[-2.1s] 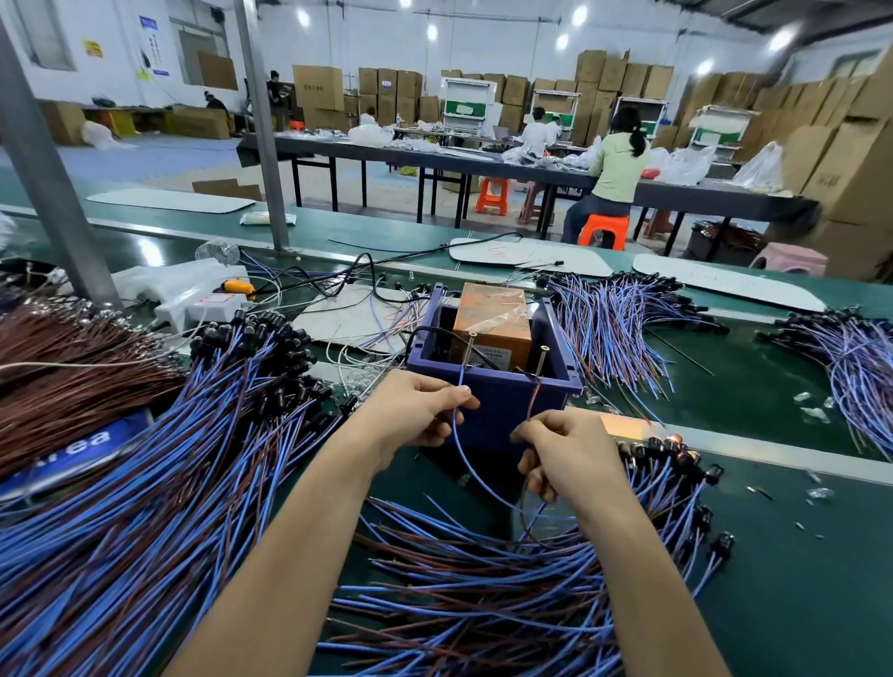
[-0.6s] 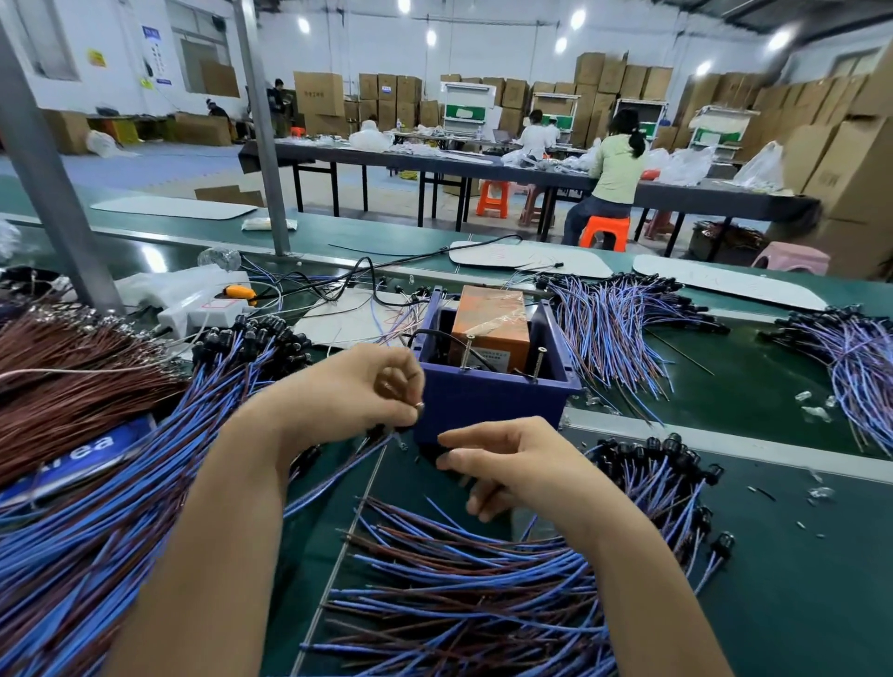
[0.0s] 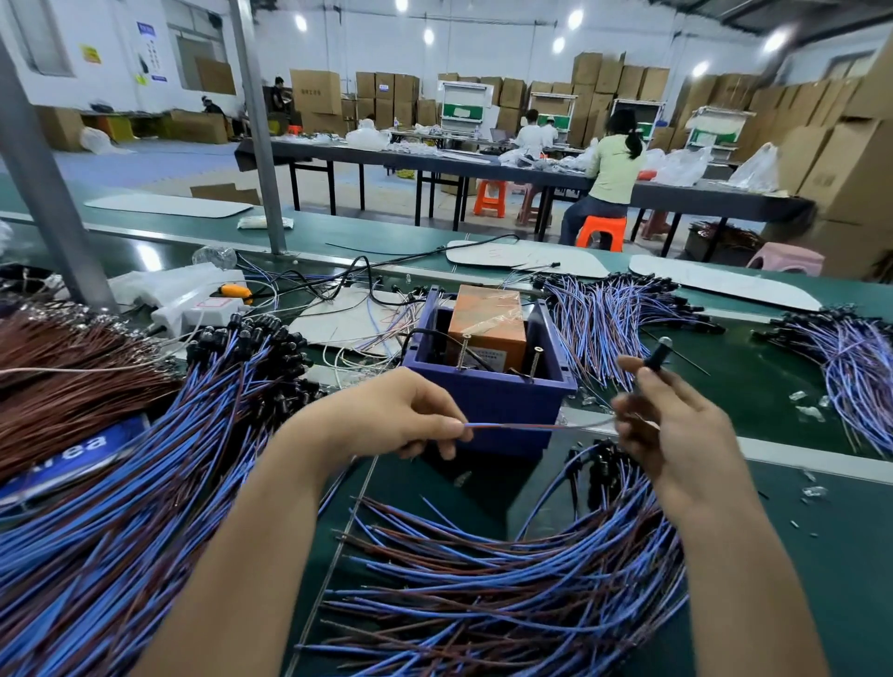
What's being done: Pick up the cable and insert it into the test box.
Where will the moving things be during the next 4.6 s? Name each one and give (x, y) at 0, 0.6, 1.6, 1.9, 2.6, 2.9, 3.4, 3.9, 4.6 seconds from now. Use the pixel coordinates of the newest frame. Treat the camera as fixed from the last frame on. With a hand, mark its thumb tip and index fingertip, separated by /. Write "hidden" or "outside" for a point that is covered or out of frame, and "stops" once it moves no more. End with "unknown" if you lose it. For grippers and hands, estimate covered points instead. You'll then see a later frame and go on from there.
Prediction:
blue and brown cable with black socket: (537, 427) (525, 442) (529, 471) (530, 471) hidden hidden hidden hidden hidden
blue and brown cable with black socket: hidden hidden hidden hidden hidden hidden (359, 460) (430, 436) (532, 455)
left hand: (461, 426)/(469, 441) (459, 378)/(456, 375) (474, 390)/(483, 404) (467, 389)/(475, 402) (346, 395)/(383, 395) (358, 443)/(358, 431) (410, 387)/(415, 393) (486, 381)/(488, 379) (421, 413)/(421, 412)
right hand: (633, 374)/(613, 363) (592, 418)/(635, 376) (556, 429)/(534, 444) (554, 429)/(535, 447) (472, 457)/(460, 490) (481, 442)/(464, 473) (477, 407)/(455, 431) (573, 346)/(538, 331) (672, 418)/(654, 373)

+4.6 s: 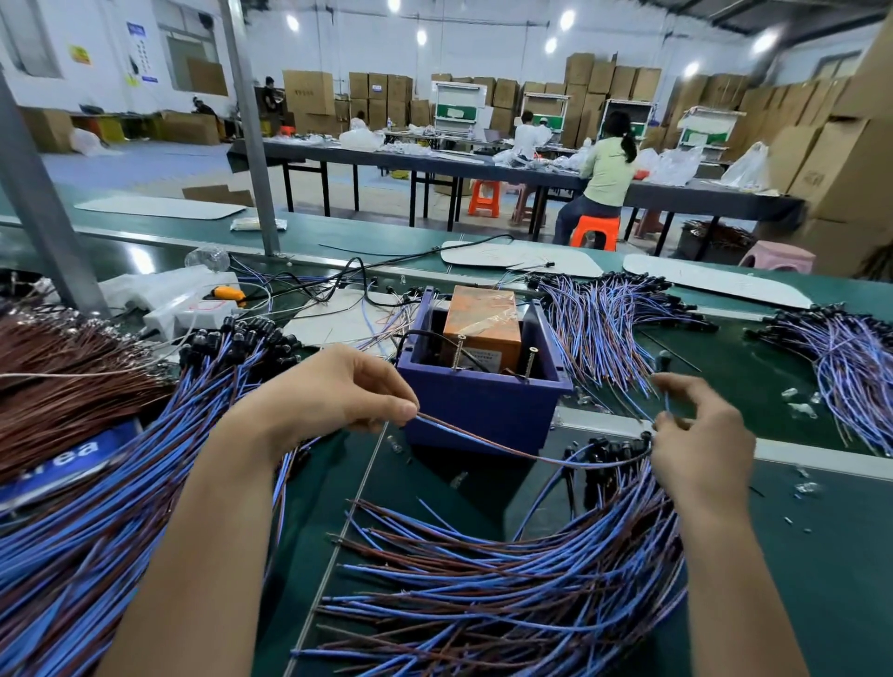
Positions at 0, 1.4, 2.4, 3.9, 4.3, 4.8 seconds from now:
blue and brown cable with black socket: (527, 455) (529, 519) hidden hidden hidden hidden
blue and brown cable with black socket: hidden hidden (388, 475) (478, 382) (565, 402) (497, 443)
left hand: (417, 414)/(416, 414) (465, 392)/(477, 408) (338, 406)/(367, 406) (491, 391)/(508, 359) (411, 387)/(417, 391) (430, 362)/(433, 354)
right hand: (666, 417)/(648, 372) (560, 422)/(545, 406) (471, 476)/(448, 483) (547, 358)/(531, 325) (708, 401)/(720, 378) (588, 422)/(583, 416)

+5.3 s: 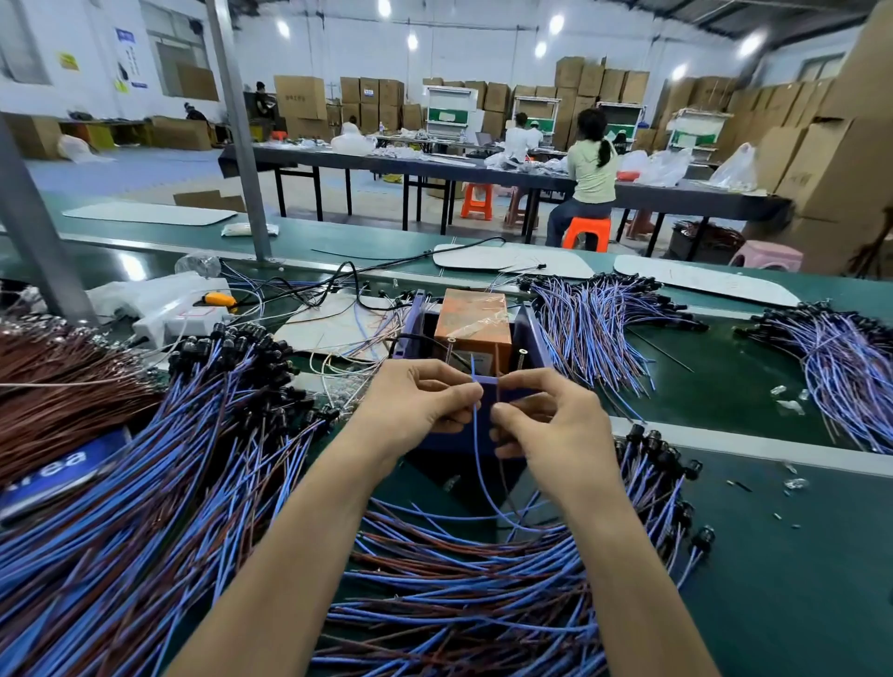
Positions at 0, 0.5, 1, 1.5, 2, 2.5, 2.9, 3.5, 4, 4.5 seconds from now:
blue and brown cable with black socket: hidden hidden hidden hidden (351, 487) (498, 399) (534, 469) (506, 503) (508, 505) (513, 506)
left hand: (479, 392)/(477, 392) (447, 390)/(449, 406) (446, 390)/(451, 405) (359, 421)/(365, 424) (418, 430)/(424, 414) (467, 404)/(489, 391) (409, 416)/(411, 413) (485, 391)/(489, 391) (452, 386)/(457, 393) (445, 383)/(450, 389)
right hand: (495, 411)/(494, 388) (536, 441)/(528, 423) (529, 434)/(524, 416) (447, 504)/(426, 506) (429, 478)/(400, 470) (636, 349)/(649, 336) (686, 398)/(692, 361) (472, 410)/(463, 423) (508, 401)/(492, 415) (507, 408)/(494, 425)

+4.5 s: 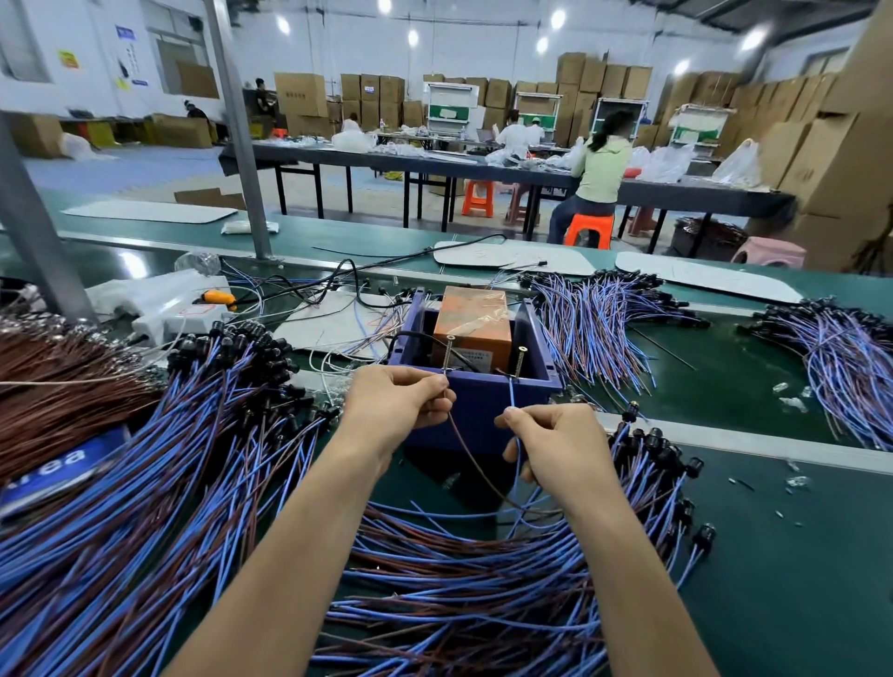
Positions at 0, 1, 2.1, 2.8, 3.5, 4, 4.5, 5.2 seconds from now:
blue and brown cable with black socket: hidden hidden (324, 522) (315, 464) (507, 398) (502, 450) (458, 495) (483, 517)
left hand: (444, 380)/(449, 386) (338, 431)/(347, 423) (331, 417)/(337, 406) (418, 340)/(410, 331) (430, 401)/(432, 410) (368, 389)/(368, 384) (431, 365)/(437, 361) (477, 386)/(459, 381)
right hand: (506, 405)/(493, 422) (434, 473)/(416, 463) (444, 461)/(420, 452) (448, 400)/(419, 381) (621, 359)/(604, 357) (651, 427)/(624, 400) (536, 426)/(529, 429) (495, 399)/(497, 403)

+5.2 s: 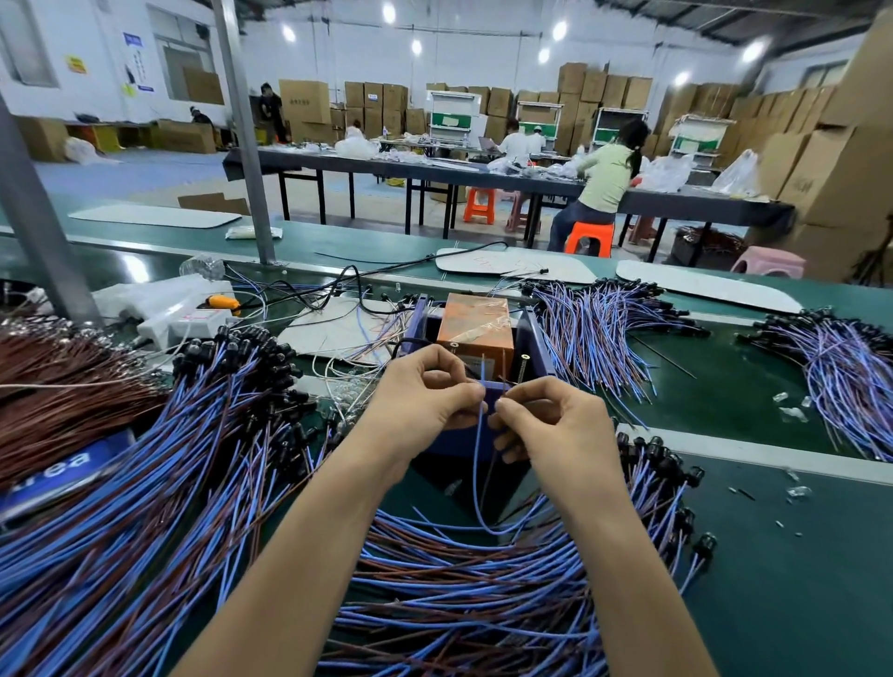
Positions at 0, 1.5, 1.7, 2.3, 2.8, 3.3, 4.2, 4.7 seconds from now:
left hand: (480, 393)/(463, 388) (435, 395)/(445, 389) (433, 395)/(443, 389) (427, 400)/(437, 394) (435, 398)/(443, 394) (432, 396)/(443, 390) (328, 453)/(340, 436) (337, 436)/(341, 421)
right hand: (498, 406)/(500, 410) (547, 398)/(538, 394) (551, 393)/(537, 391) (546, 399)/(533, 397) (543, 393)/(529, 391) (539, 394)/(527, 395) (461, 442)/(434, 444) (456, 443)/(433, 446)

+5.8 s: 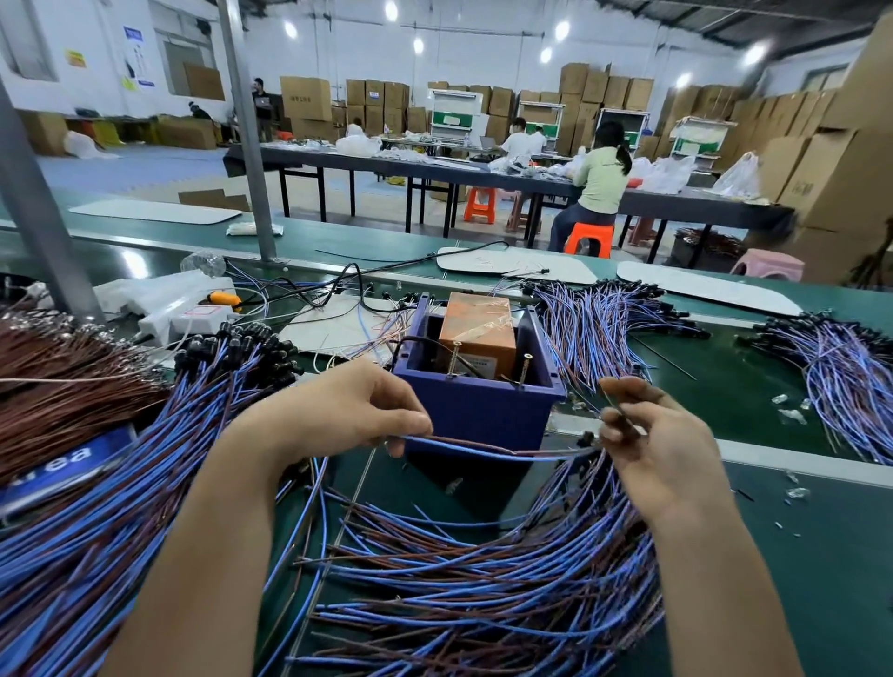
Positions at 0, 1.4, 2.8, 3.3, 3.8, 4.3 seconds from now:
blue and brown cable with black socket: (505, 452) (501, 521) (498, 532) hidden hidden hidden
blue and brown cable with black socket: hidden hidden hidden hidden (320, 476) (387, 475)
left hand: (432, 423)/(433, 440) (500, 384)/(510, 385) (454, 382)/(466, 394) (333, 439)/(343, 429) (347, 415)/(356, 418) (450, 394)/(448, 387)
right hand: (616, 414)/(617, 388) (497, 404)/(507, 404) (486, 424)/(486, 412) (433, 482)/(416, 495) (441, 463)/(417, 469) (483, 387)/(455, 363)

